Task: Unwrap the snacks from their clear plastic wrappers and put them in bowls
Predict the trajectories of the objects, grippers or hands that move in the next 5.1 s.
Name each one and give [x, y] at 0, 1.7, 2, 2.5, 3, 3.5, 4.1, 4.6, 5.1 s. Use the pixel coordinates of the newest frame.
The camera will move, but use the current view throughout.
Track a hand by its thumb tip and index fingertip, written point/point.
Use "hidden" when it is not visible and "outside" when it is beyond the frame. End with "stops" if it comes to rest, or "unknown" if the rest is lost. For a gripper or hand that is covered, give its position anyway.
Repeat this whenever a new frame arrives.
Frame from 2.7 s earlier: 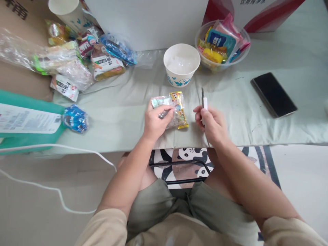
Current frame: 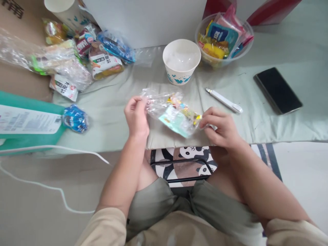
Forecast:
long yellow snack stick: [184, 109] [239, 67] [272, 38] [252, 38] stops
mint green snack packet: [176, 122] [172, 126] [172, 126] [172, 126] [170, 124] [167, 121] outside outside [220, 23]
clear plastic wrapper: [167, 108] [194, 123] [195, 123] [194, 121] [176, 130] [164, 118] [178, 117] stops
left hand: [146, 99]/[146, 101] [152, 110]/[154, 103] [153, 110]/[156, 103] [154, 111]/[156, 103] [151, 117]/[157, 96] [139, 109]/[140, 88] [142, 107]/[142, 95] [144, 107]/[143, 95] [144, 107]/[144, 96]
right hand: [206, 128]/[200, 130] [242, 75]/[246, 63] [272, 37]/[284, 29] [244, 24]/[250, 49] [179, 118]/[181, 118] [178, 112]/[174, 106] outside outside outside

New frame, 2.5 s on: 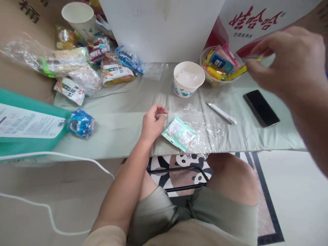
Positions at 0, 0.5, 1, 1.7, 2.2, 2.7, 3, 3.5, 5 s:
mint green snack packet: [179, 133] [177, 132] [175, 129] [263, 17] [231, 38] [219, 55] [228, 56] stops
clear plastic wrapper: [199, 130] [185, 137] [173, 127] [187, 125] [189, 126] [189, 126] [173, 120] [177, 122] [193, 117]
left hand: [162, 119]/[165, 112] [163, 125]/[169, 107] [152, 117]/[153, 98] [154, 116]/[155, 104] [155, 116]/[156, 105] [155, 115]/[157, 106] [145, 110]/[147, 103] [143, 109]/[148, 112] [164, 115]/[165, 117]
right hand: [240, 61]/[243, 77] [185, 127]/[186, 127] [185, 121]/[181, 116] [286, 1]/[289, 15] [238, 26]/[239, 23] [216, 28]/[230, 36] [188, 135]/[188, 117] [205, 134]/[204, 139] [227, 126]/[223, 131]

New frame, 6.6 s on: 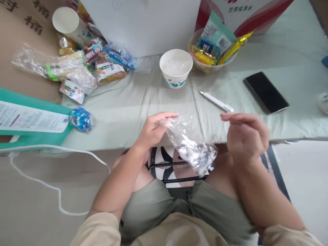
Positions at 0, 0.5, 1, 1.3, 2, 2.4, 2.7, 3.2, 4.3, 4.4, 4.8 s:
clear plastic wrapper: [191, 143] [208, 148] [193, 147] [181, 129] [182, 116] [182, 113] [182, 111] [183, 119] [162, 66] hidden hidden
left hand: [173, 121]/[178, 118] [186, 137]/[185, 114] [172, 123]/[172, 124] [173, 119]/[168, 105] [169, 121]/[170, 117] [167, 114]/[170, 107] [169, 113]/[160, 101] [187, 118]/[175, 115] [163, 101]/[161, 100] [166, 102]/[163, 100] [208, 69]/[199, 72]
right hand: [233, 126]/[222, 118] [190, 123]/[192, 125] [198, 123]/[199, 125] [188, 123]/[193, 104] [191, 124]/[190, 122] [192, 112]/[192, 104] [190, 118]/[206, 101] [182, 121]/[187, 104] [154, 47]/[161, 55] [192, 34]/[191, 51] [221, 71]/[217, 62]

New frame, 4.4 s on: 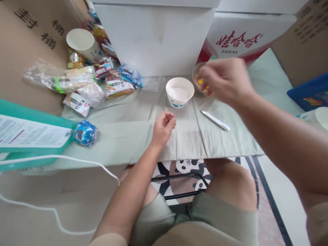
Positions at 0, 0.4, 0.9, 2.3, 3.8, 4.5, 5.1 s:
long yellow snack stick: [232, 81] [232, 81] [300, 60] hidden hidden hidden hidden
mint green snack packet: [216, 69] [216, 69] [295, 44] hidden hidden hidden hidden
clear plastic bowl of snacks: [204, 79] [207, 78] [274, 64] hidden hidden hidden hidden
pink plastic bowl: hidden hidden hidden [61, 25] outside [58, 46] outside
bunch of yellow snack bars: hidden hidden hidden [60, 27] outside [74, 46] [112, 81]
clear plastic wrapper: hidden hidden hidden hidden outside [81, 47] [117, 82]
wrapped light blue snack packet: hidden hidden hidden [45, 9] outside [23, 16] [60, 62]
left hand: [177, 120]/[173, 118] [212, 95]/[203, 95] [244, 70]/[240, 77] [105, 114]/[114, 119] [91, 113]/[101, 118] [105, 108]/[112, 107] [96, 99]/[115, 93]
right hand: [204, 72]/[201, 82] [219, 95]/[215, 87] [269, 80]/[271, 79] [100, 71]/[94, 73] [40, 28]/[41, 25] [64, 55]/[94, 62] [178, 22]/[170, 47]

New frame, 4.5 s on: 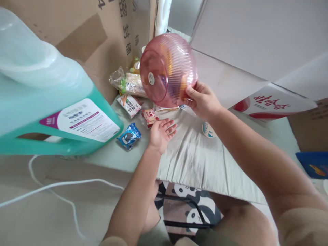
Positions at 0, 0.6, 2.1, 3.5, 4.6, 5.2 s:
white utility knife: [238, 160] [238, 160] [236, 154] [235, 165] [263, 172] [263, 172]
pink plastic bowl: [169, 70] [263, 68] [259, 137] stops
bunch of yellow snack bars: [171, 70] [180, 101] [192, 121] [214, 152] [213, 155] [216, 157]
clear plastic wrapper: [172, 71] [181, 102] [192, 123] [220, 156] [208, 153] [224, 161]
wrapped light blue snack packet: [153, 44] [153, 76] [156, 80] stops
wrapped red snack packet: hidden [170, 75] [179, 87] stops
wrapped amber snack packet: hidden [192, 111] [195, 124] stops
left hand: [163, 120]/[168, 121] [159, 110]/[173, 109] [191, 131]/[180, 131] [218, 164]/[216, 143] [190, 144]/[194, 140] [218, 163]/[202, 165]
right hand: [183, 85]/[185, 89] [288, 104]/[264, 110] [237, 160]/[236, 154] [229, 165]/[225, 163] [236, 161]/[231, 156] [247, 184]/[237, 186]

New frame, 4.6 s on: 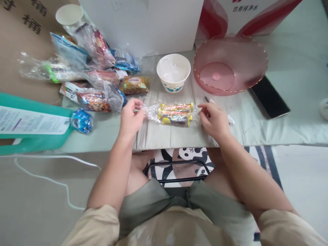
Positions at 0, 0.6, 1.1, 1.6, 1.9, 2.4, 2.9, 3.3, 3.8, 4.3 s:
bunch of yellow snack bars: [175, 114] [175, 115] [175, 115] [174, 117] [194, 110] [225, 71] stops
clear plastic wrapper: [167, 113] [173, 116] [171, 124] [162, 126] [159, 120] [166, 122] [178, 135] [194, 131] [170, 133] [194, 136]
left hand: [142, 112]/[143, 105] [137, 121]/[135, 129] [154, 121]/[150, 122] [141, 113]/[140, 117] [134, 109]/[133, 112] [142, 111]/[142, 113] [178, 165]/[179, 150] [169, 139]/[179, 136] [154, 141]/[157, 127] [190, 162]/[192, 161]
right hand: [203, 112]/[198, 107] [201, 133]/[195, 138] [193, 119]/[193, 105] [175, 126]/[171, 105] [182, 122]/[184, 104] [207, 96]/[217, 70] [200, 143]/[194, 142] [215, 120]/[204, 112] [189, 139]/[186, 137] [215, 122]/[207, 125]

